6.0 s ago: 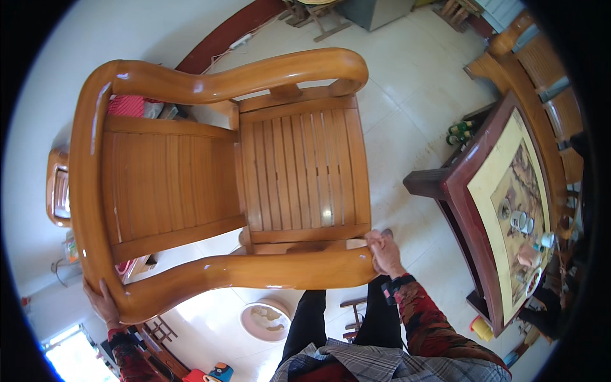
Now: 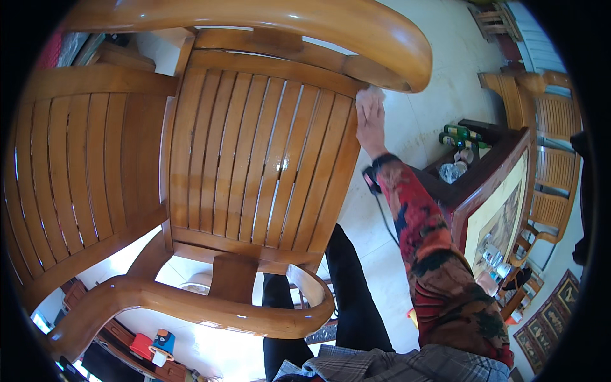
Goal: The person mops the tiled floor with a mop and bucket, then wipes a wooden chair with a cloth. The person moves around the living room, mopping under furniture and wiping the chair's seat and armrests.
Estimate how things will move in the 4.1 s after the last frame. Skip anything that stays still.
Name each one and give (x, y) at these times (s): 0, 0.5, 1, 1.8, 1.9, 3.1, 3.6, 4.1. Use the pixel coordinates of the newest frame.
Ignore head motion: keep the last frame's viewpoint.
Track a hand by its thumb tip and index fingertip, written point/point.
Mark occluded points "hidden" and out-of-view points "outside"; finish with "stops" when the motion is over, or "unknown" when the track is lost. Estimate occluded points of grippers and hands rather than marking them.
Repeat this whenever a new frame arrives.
pink wiping cloth: (369, 98) (388, 148) (364, 18) (152, 6) (164, 8) (404, 71) outside hidden
right hand: (359, 119)/(364, 103) (383, 162)/(385, 152) (341, 18)/outside (132, 35)/(126, 6) (157, 36)/(144, 10) (403, 64)/(422, 54) (132, 0)/outside unknown

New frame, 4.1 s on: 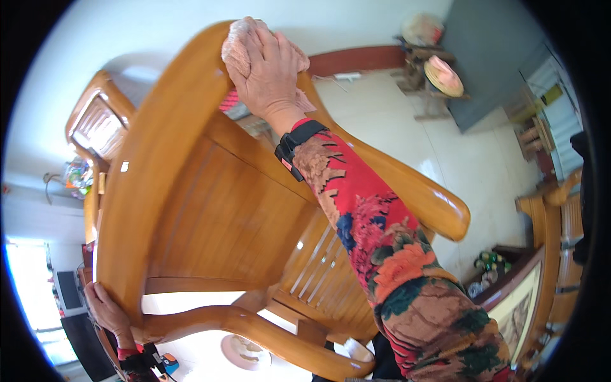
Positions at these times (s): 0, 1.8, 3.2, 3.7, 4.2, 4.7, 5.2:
wooden slatted armchair: (282, 234) (282, 234) (286, 235) (284, 227) (310, 214) (342, 180) (337, 162)
pink wiping cloth: (263, 53) (442, 237) (441, 175) (445, 180) (485, 212) (499, 225) (497, 233)
left hand: (95, 286)/(95, 283) (78, 271)/(68, 256) (283, 359)/(286, 356) (282, 353)/(290, 350) (284, 339)/(289, 339) (268, 273)/(266, 281) (305, 317)/(283, 309)
right hand: (238, 67)/(251, 36) (456, 230)/(452, 231) (436, 185)/(434, 172) (440, 186)/(445, 183) (481, 214)/(484, 212) (490, 226)/(499, 221) (481, 237)/(499, 227)

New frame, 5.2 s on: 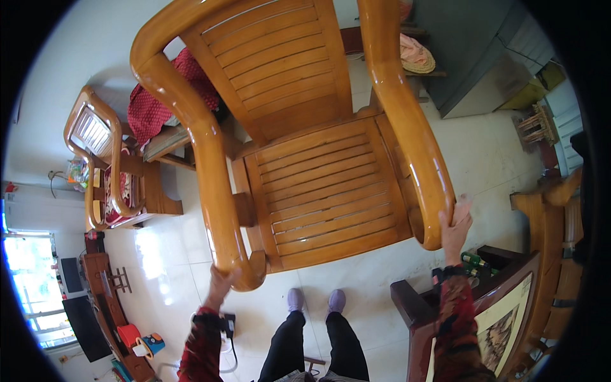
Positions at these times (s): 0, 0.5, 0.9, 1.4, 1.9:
wooden slatted armchair: (305, 143) (305, 134) (301, 103) (294, 77) (288, 66)
pink wiping cloth: (462, 210) (460, 206) (449, 150) (428, 103) (424, 91)
left hand: (239, 270)/(226, 263) (250, 269)/(216, 265) (241, 218)/(213, 221) (231, 167)/(205, 171) (235, 158)/(207, 164)
right hand: (440, 213)/(465, 204) (440, 211)/(466, 205) (430, 153)/(455, 148) (409, 107)/(434, 105) (406, 97)/(431, 89)

